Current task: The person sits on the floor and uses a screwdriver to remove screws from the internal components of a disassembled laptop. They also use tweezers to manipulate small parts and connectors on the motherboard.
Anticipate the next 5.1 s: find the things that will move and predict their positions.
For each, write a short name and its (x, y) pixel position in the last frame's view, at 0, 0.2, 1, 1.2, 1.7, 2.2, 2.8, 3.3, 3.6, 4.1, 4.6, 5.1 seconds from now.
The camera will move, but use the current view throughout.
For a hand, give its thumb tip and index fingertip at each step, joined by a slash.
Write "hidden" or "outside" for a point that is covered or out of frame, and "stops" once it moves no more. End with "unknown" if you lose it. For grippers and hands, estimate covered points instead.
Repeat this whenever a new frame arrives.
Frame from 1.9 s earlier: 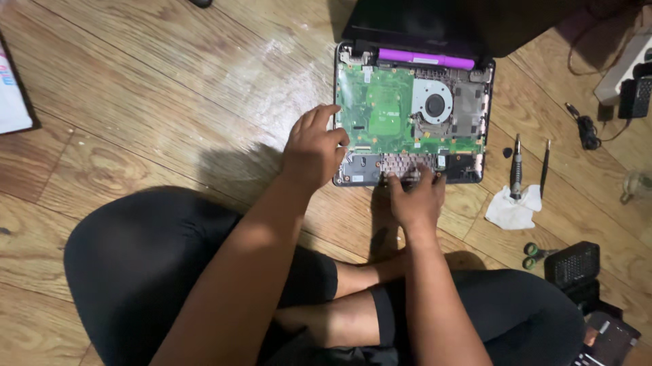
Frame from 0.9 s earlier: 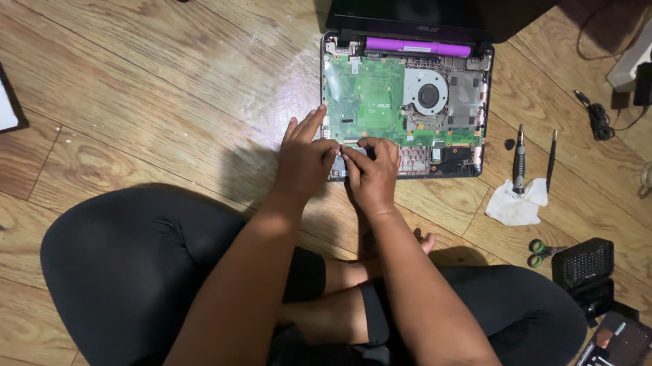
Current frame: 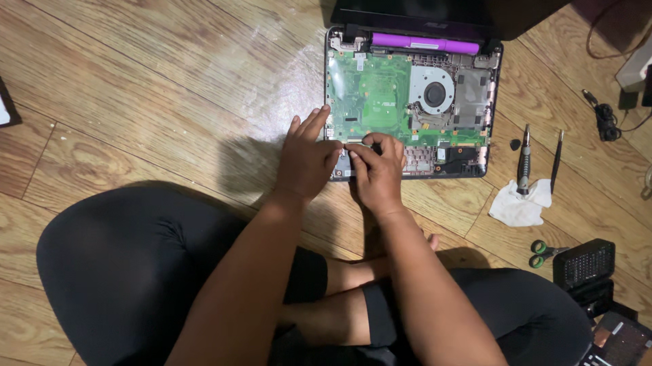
left hand: (339, 151)/(337, 150) (339, 151)/(337, 147) (336, 150)/(334, 148) (335, 152)/(334, 147) (335, 153)/(333, 148) (333, 153)/(332, 149) (331, 154)/(326, 141) (338, 157)/(328, 149) (335, 154)/(330, 153) (326, 161)/(326, 151) (333, 163)/(334, 155) (336, 161)/(333, 153)
right hand: (352, 155)/(348, 148) (351, 151)/(347, 147) (348, 150)/(345, 146) (348, 151)/(345, 147) (347, 151)/(344, 148) (344, 151)/(340, 147) (360, 145)/(355, 142) (361, 142)/(359, 141) (362, 141)/(355, 141) (364, 151)/(351, 147) (348, 161)/(335, 157) (343, 159)/(336, 160)

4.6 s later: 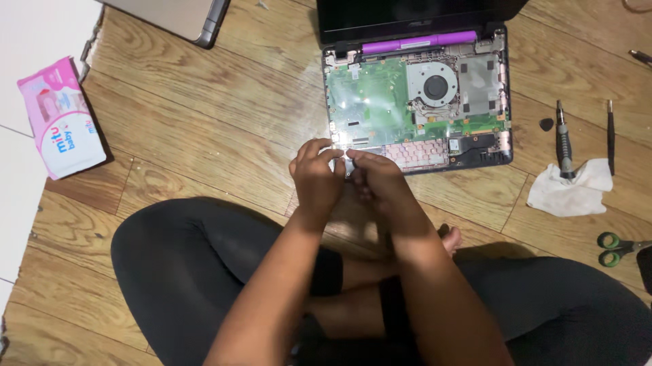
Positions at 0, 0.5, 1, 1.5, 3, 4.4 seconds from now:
black tweezers: (610, 137) (610, 137) (610, 137) (610, 137) (368, 161) (371, 163)
right hand: (358, 158)/(347, 156) (352, 157)/(345, 158) (364, 157)/(355, 155) (352, 171)/(351, 159) (379, 167)/(380, 158) (387, 171)/(386, 164)

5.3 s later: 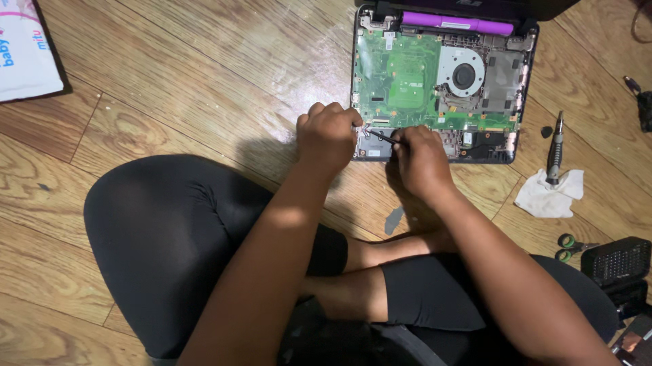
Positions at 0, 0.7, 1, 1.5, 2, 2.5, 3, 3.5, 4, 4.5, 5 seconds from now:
black tweezers: (387, 138) (394, 140) (397, 140) (395, 139) (417, 150) hidden hidden hidden (417, 188) stops
left hand: (350, 133)/(357, 124) (368, 137)/(364, 129) (368, 139)/(362, 133) (370, 138)/(363, 131) (370, 140)/(362, 130) (367, 136)/(361, 130) (367, 129)/(362, 129) (367, 130)/(360, 128) (367, 130)/(359, 131) (365, 128)/(358, 129) (359, 132)/(355, 120)
right hand: (399, 146)/(398, 138) (399, 145)/(400, 140) (400, 147)/(400, 141) (398, 146)/(400, 139) (422, 160)/(426, 148) (401, 190)/(403, 179) (401, 193)/(409, 179) (380, 133)/(391, 141) (373, 130)/(384, 144) (374, 129)/(382, 143) (369, 127)/(381, 139)

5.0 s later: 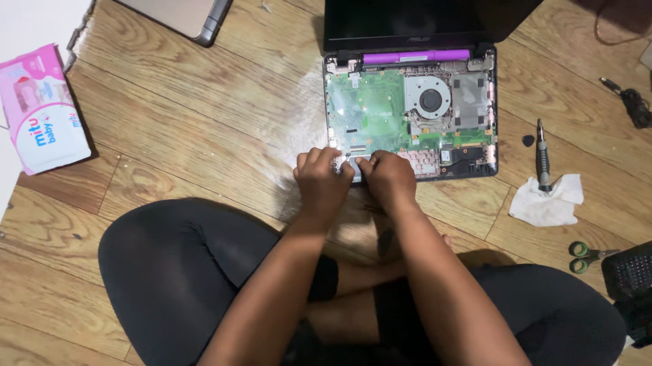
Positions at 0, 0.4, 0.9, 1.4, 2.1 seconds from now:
left hand: (346, 164)/(340, 154) (348, 171)/(348, 162) (349, 169)/(345, 158) (350, 154)/(341, 122) (347, 161)/(342, 119)
right hand: (357, 159)/(371, 169) (358, 158)/(372, 167) (358, 157)/(370, 165) (469, 148)/(478, 143) (475, 156)/(481, 124)

